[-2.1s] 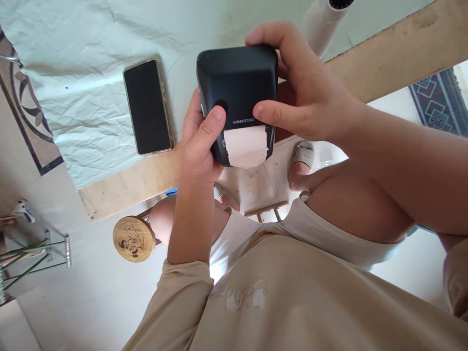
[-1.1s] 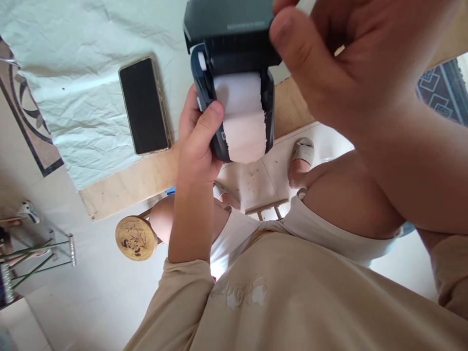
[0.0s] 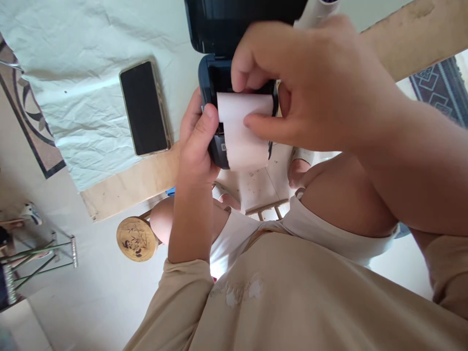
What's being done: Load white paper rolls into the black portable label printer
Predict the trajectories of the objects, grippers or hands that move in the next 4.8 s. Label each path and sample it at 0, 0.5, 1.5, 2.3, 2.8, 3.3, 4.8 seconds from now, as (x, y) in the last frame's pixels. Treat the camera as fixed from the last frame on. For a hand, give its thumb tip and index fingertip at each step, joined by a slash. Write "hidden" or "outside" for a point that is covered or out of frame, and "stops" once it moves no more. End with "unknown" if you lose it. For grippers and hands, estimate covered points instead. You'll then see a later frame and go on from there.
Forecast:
black portable label printer: (223, 86) (215, 81) (215, 90) (215, 91) (215, 92) (219, 96) (227, 81)
white paper roll with narrow core: (244, 117) (289, 29) (269, 58) (271, 66) stops
white paper roll with wide core: (317, 12) (317, 12) (317, 12) (322, 21) hidden hidden (235, 111)
right hand: (257, 120)/(236, 89) (273, 59)/(275, 28) (274, 84)/(247, 39) (308, 43)/(301, 3) unknown

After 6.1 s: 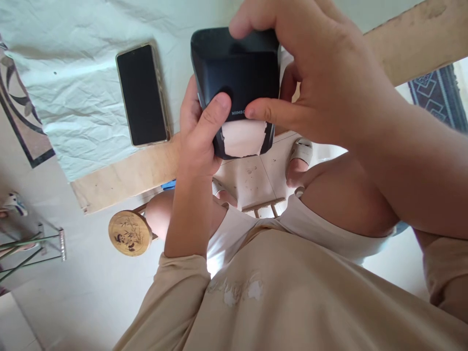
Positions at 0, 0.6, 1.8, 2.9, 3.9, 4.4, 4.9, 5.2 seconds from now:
black portable label printer: (235, 88) (236, 89) (240, 85) (236, 78) (224, 77) stops
white paper roll with wide core: (244, 137) (244, 135) (244, 135) (240, 94) hidden hidden (314, 24) (314, 24)
left hand: (221, 90)/(227, 74) (213, 87)/(223, 73) (192, 68)/(232, 69) (177, 62)/(228, 73) (181, 63)/(222, 55) (173, 62)/(220, 62) (176, 60)/(228, 65) (185, 66)/(220, 68)
right hand: (257, 111)/(232, 46) (254, 111)/(232, 45) (259, 101)/(238, 61) unknown

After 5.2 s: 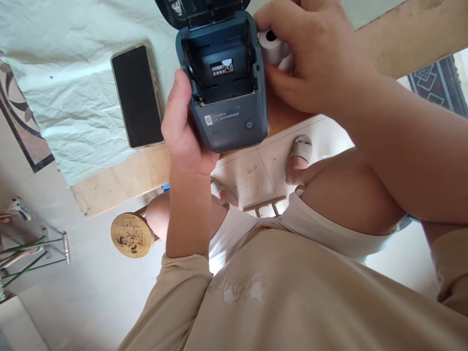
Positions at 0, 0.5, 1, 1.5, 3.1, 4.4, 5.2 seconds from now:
black portable label printer: (219, 76) (220, 77) (223, 78) (225, 65) (233, 66) (231, 84) (233, 88)
white paper roll with narrow core: (274, 49) (289, 26) (234, 45) (230, 72) (239, 99) (239, 133) (242, 140)
left hand: (177, 66)/(212, 67) (178, 54)/(221, 63) (187, 56)/(218, 68) (184, 52)/(223, 69) (234, 124)/(207, 55) (193, 101)/(204, 52) (187, 78)/(211, 59)
right hand: (271, 69)/(248, 31) (281, 26)/outside (258, 73)/(222, 23) (254, 64)/(242, 69) outside (254, 94)/(234, 17) (244, 110)/(228, 32)

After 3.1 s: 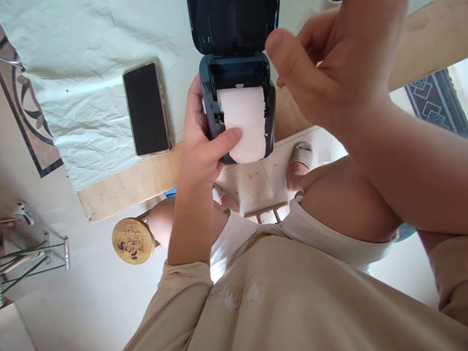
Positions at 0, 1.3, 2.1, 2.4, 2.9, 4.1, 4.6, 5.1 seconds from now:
black portable label printer: (236, 84) (234, 100) (236, 103) (236, 100) (234, 99) (234, 86) (240, 88) (226, 85)
white paper roll with narrow core: (242, 115) (242, 145) (245, 152) (245, 145) (244, 144) (238, 110) (243, 112) (262, 61)
left hand: (236, 136)/(213, 73) (200, 116)/(210, 72) (195, 97)/(217, 77) (197, 89)/(214, 76) (193, 92)/(212, 77) (203, 80)/(224, 71) (207, 84)/(233, 88) (192, 83)/(221, 81)
right hand: (273, 15)/outside (255, 108)/(238, 42) (246, 123)/(232, 55) (246, 105)/(231, 54) (246, 118)/(229, 50) (288, 9)/(262, 29) (257, 104)/(245, 87) (284, 66)/(282, 51)

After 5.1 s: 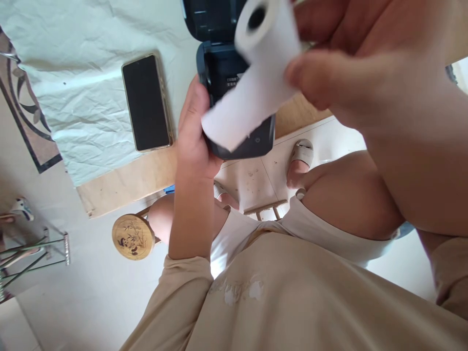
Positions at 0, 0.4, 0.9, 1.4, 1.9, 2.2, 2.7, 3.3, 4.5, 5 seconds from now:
black portable label printer: (228, 78) (230, 83) (229, 84) (231, 83) (229, 84) (230, 84) (231, 74) (234, 78) (237, 71) (236, 84)
white paper roll with narrow core: (267, 49) (314, 30) (302, 45) (293, 52) (288, 61) (288, 61) (288, 61) (288, 61) (288, 61) hidden
white paper roll with wide core: (325, 8) (325, 8) (325, 8) (325, 8) (325, 8) (328, 9) hidden (238, 80) (244, 107) (246, 124)
left hand: (193, 74)/(223, 73) (199, 59)/(230, 73) (192, 63)/(230, 73) (192, 67)/(230, 73) (193, 71)/(227, 72) (189, 65)/(227, 71) (194, 78)/(219, 69) (199, 78)/(220, 72) (240, 118)/(222, 75) (245, 121)/(214, 77)
right hand: (289, 57)/(286, 42) (286, 63)/(287, 37) (303, 74)/(276, 30) (292, 76)/(263, 23) (326, 24)/outside (313, 45)/outside outside (253, 71)/(244, 77) (288, 10)/outside (272, 85)/(257, 76)

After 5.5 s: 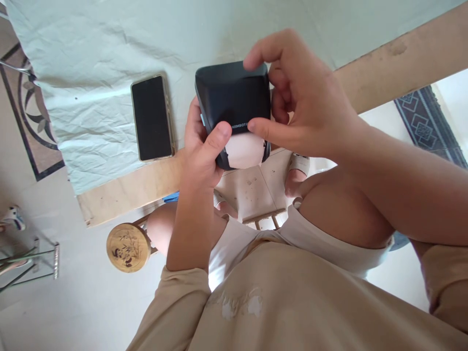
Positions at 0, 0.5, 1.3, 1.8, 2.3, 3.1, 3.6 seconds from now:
black portable label printer: (233, 109) (241, 116) (239, 116) (240, 116) (235, 111) (231, 109) (231, 110)
left hand: (220, 123)/(220, 95) (229, 126)/(235, 106) (228, 123)/(230, 104) (232, 118)/(231, 101) (194, 99)/(219, 83) (186, 93)/(222, 99) (194, 99)/(212, 109)
right hand: (256, 125)/(242, 82) (249, 134)/(237, 82) (243, 133)/(238, 83) (242, 132)/(240, 78) (246, 126)/(245, 71) (253, 130)/(241, 56) (253, 136)/(239, 63)

